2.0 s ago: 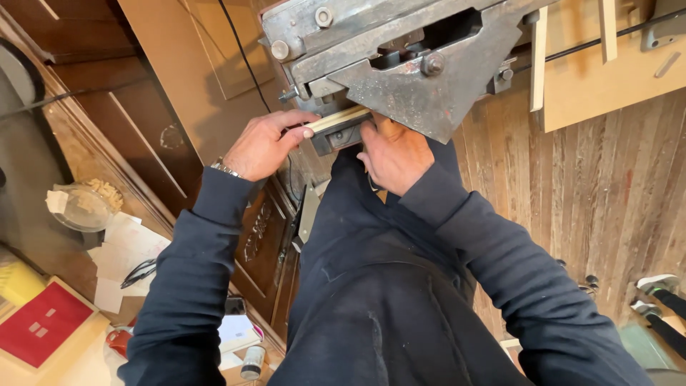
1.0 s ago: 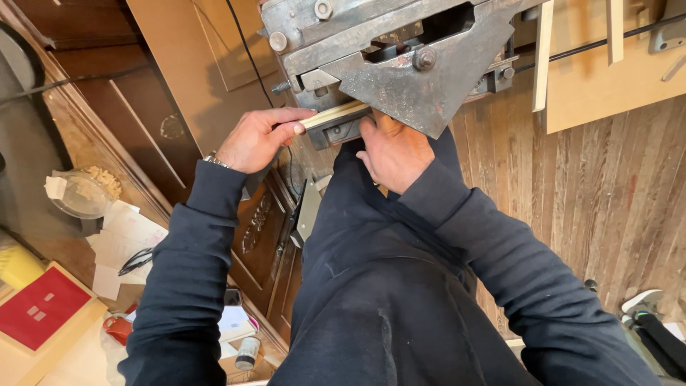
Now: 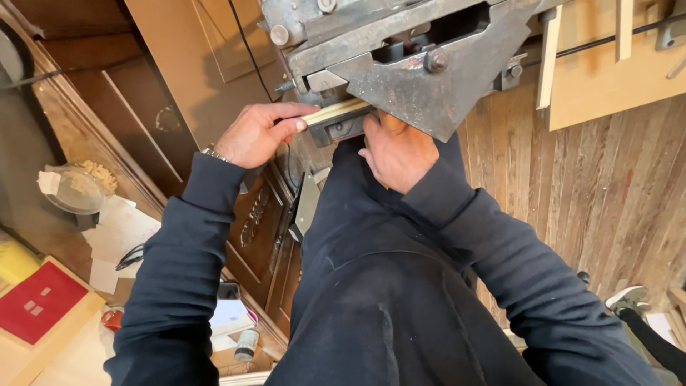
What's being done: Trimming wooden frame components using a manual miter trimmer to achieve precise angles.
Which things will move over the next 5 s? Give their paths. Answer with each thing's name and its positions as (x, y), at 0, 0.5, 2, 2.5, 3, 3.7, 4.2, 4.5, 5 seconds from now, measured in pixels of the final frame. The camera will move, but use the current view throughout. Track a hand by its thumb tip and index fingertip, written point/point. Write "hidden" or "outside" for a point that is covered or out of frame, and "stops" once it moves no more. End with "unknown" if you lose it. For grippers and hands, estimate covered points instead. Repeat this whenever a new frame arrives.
short pale wooden moulding piece: (341, 110) (340, 111) (218, 215) (243, 231) (247, 221) (268, 194) (412, 228) (451, 262) (532, 265)
left hand: (300, 123)/(315, 109) (302, 123)/(315, 109) (199, 257)/(161, 253) (227, 266)/(193, 262) (229, 254)/(199, 248) (248, 235)/(220, 222) (378, 253)/(401, 255) (415, 280)/(435, 275) (486, 297)/(497, 292)
right hand: (363, 156)/(371, 130) (363, 155)/(371, 126) (374, 108)/(370, 103) (367, 109)/(361, 95) (356, 153)/(354, 112) (335, 183)/(327, 140) (428, 235)/(415, 222) (500, 234)/(497, 230) (517, 267)/(502, 238)

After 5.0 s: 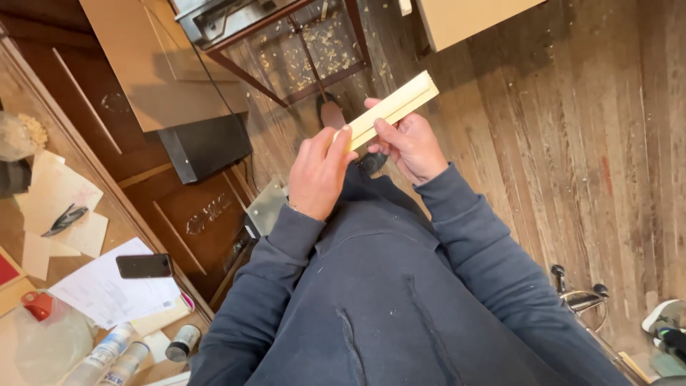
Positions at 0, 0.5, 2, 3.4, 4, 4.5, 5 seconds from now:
short pale wooden moulding piece: (388, 110) (386, 90) outside outside outside (477, 20) outside
short pale wooden moulding piece: outside outside outside outside outside (478, 17) outside
left hand: (353, 155)/(346, 127) (367, 105)/(364, 90) outside (354, 61)/(336, 79) outside (443, 9)/outside (439, 14)/(424, 6)
right hand: (380, 122)/(368, 104) (383, 96)/(372, 87) outside outside (478, 21)/outside (491, 40)/(499, 26) outside

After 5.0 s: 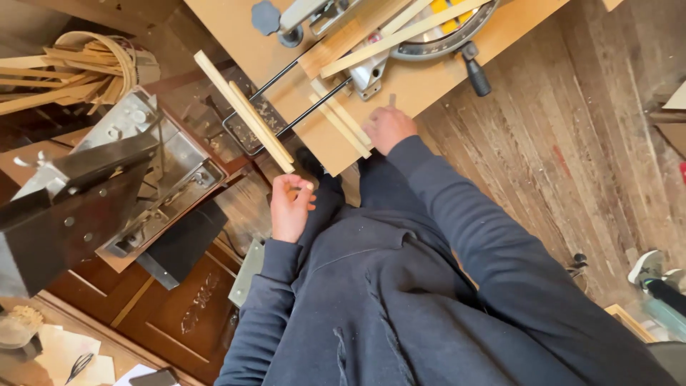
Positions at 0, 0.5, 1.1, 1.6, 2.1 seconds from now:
long thin wooden strip: (413, 31) (445, 9) (454, 4) outside outside
left hand: (310, 184)/(297, 177) (328, 166)/(312, 189) (333, 171)/(319, 194) (334, 172)/(320, 195) (340, 172)/(326, 196)
right hand: (365, 126)/(374, 119) (426, 41)/(429, 34) (427, 36)/(426, 32) (461, 17)/(461, 14) (395, 35)/(396, 24)

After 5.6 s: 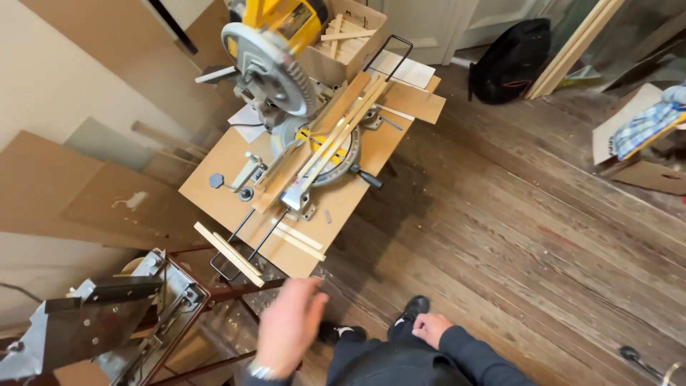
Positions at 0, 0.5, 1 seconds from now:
right hand: (415, 334)/(418, 333) (499, 325)/(501, 326) (538, 357)/(540, 361)

